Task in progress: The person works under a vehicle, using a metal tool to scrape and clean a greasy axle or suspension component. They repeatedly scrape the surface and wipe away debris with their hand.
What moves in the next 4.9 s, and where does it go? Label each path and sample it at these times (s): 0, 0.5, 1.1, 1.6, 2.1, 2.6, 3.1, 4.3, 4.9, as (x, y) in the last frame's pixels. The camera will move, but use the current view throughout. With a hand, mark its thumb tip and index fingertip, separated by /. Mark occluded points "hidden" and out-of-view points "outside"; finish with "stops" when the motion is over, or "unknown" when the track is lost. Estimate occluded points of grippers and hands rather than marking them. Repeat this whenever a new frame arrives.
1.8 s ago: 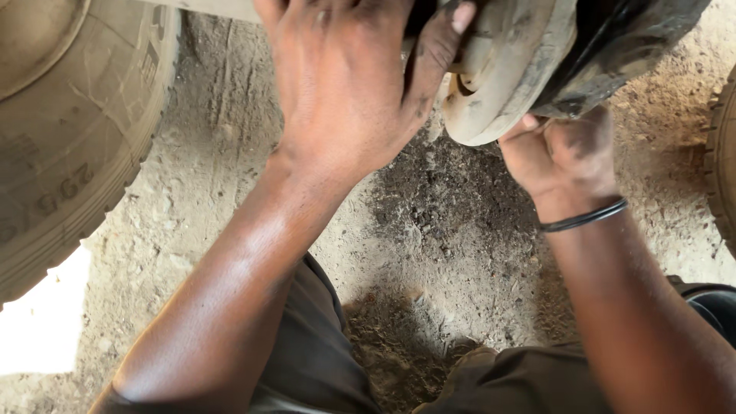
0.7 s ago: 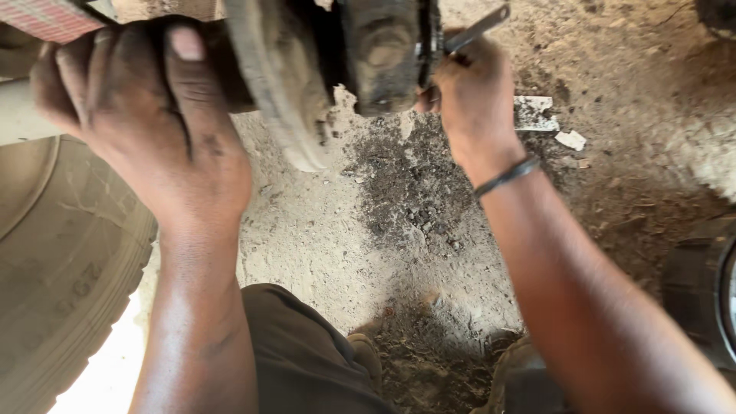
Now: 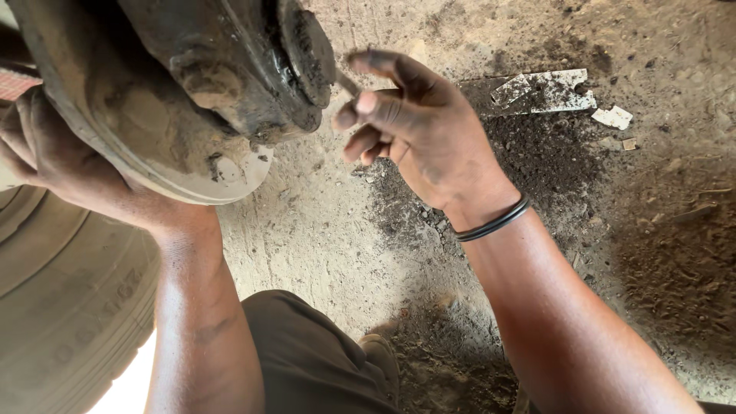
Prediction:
thin flat metal scraper blade: (348, 85) (331, 170) (334, 117) (340, 103) (328, 44) outside (351, 3) (341, 124) (338, 197)
left hand: (143, 124)/(61, 94) (124, 106)/(96, 80) (102, 109)/(122, 80) (96, 113)/(128, 98) (110, 83)/(149, 88) (111, 75)/(142, 76) (113, 79)/(141, 70) unknown
right hand: (370, 101)/(353, 70) (338, 130)/(331, 131) (340, 123)/(341, 133) (345, 115)/(333, 112) outside outside (378, 3)/(359, 25) (351, 110)/(354, 135) (325, 155)/(326, 162)

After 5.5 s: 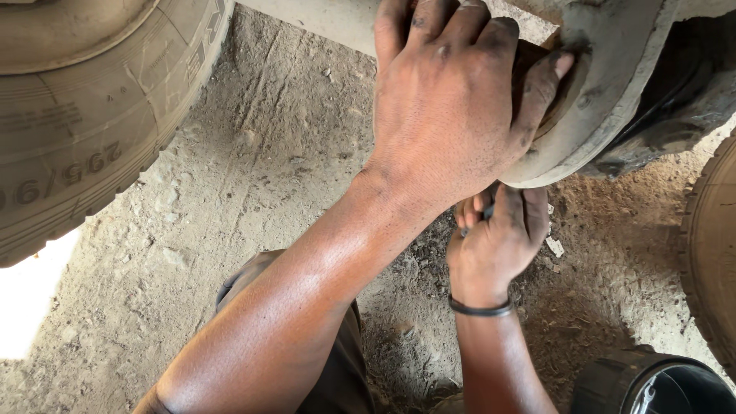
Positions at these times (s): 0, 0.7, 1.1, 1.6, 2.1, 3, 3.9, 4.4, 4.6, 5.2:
thin flat metal scraper blade: (486, 213) (492, 215) (497, 214) (484, 225) (505, 202) hidden hidden hidden hidden hidden
left hand: (556, 57)/(496, 54) (550, 59)/(497, 52) (553, 58)/(498, 44) (556, 54)/(498, 29) (554, 53)/(504, 26) (551, 55)/(496, 46) (549, 49)/(499, 32) stops
right hand: (516, 177)/(506, 171) (526, 177)/(510, 165) (541, 177)/(523, 173) (509, 179)/(488, 182) (531, 153)/(518, 156) (484, 118)/(535, 102) (490, 112)/(520, 75) (495, 91)/(545, 65) (479, 98)/(531, 65) (513, 85)/(550, 50)

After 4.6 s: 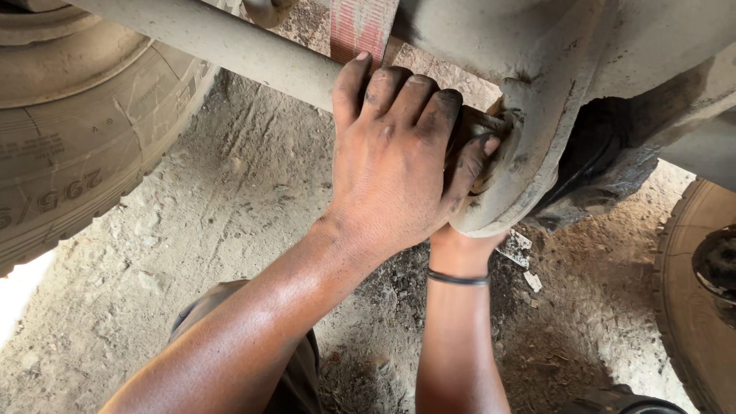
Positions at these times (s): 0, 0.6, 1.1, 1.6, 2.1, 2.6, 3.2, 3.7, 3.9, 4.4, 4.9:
right hand: (440, 154)/(481, 132) (472, 143)/(500, 118) (458, 156)/(488, 137) (479, 141)/(509, 120) (596, 156)/(582, 139) (633, 147)/(605, 133) (639, 144)/(608, 134) unknown

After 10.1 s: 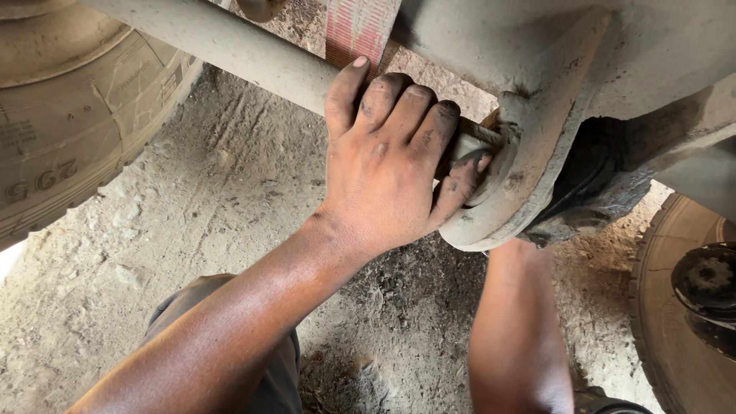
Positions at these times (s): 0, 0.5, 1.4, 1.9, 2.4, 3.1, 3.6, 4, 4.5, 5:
thin flat metal scraper blade: hidden hidden hidden hidden hidden hidden hidden (478, 221) (459, 215) (449, 228)
left hand: (468, 159)/(438, 121) (471, 155)/(438, 120) (478, 157)/(446, 113) (475, 154)/(444, 117) (471, 156)/(439, 117) (463, 147)/(438, 120) (447, 131)/(440, 115) (440, 136)/(433, 116) (462, 138)/(457, 135) (463, 135)/(455, 132)

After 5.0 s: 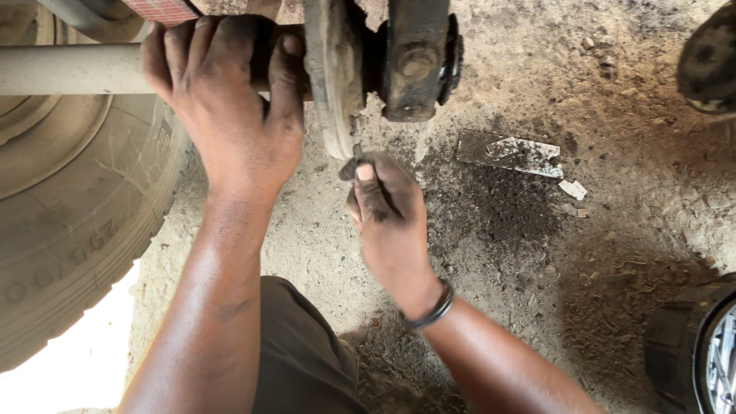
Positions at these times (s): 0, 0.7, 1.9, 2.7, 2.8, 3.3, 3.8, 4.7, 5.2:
thin flat metal scraper blade: (358, 154) (366, 132) (367, 155) (365, 148) (364, 132) (374, 127) (378, 162) (368, 153) (367, 155)
left hand: (272, 51)/(276, 53) (263, 41)/(269, 45) (257, 35)/(265, 36) (259, 32)/(264, 33) (258, 35)/(262, 31) (262, 31)/(266, 36) (271, 37)/(267, 44) (270, 34)/(264, 47) (268, 36)/(268, 43)
right hand: (365, 159)/(348, 173) (366, 165)/(357, 177) (387, 185)/(384, 164) (390, 159)/(382, 159) (390, 162)/(384, 164) (402, 169)/(396, 156) (392, 178)/(382, 159) (394, 172)/(372, 145) (386, 169)/(372, 145)

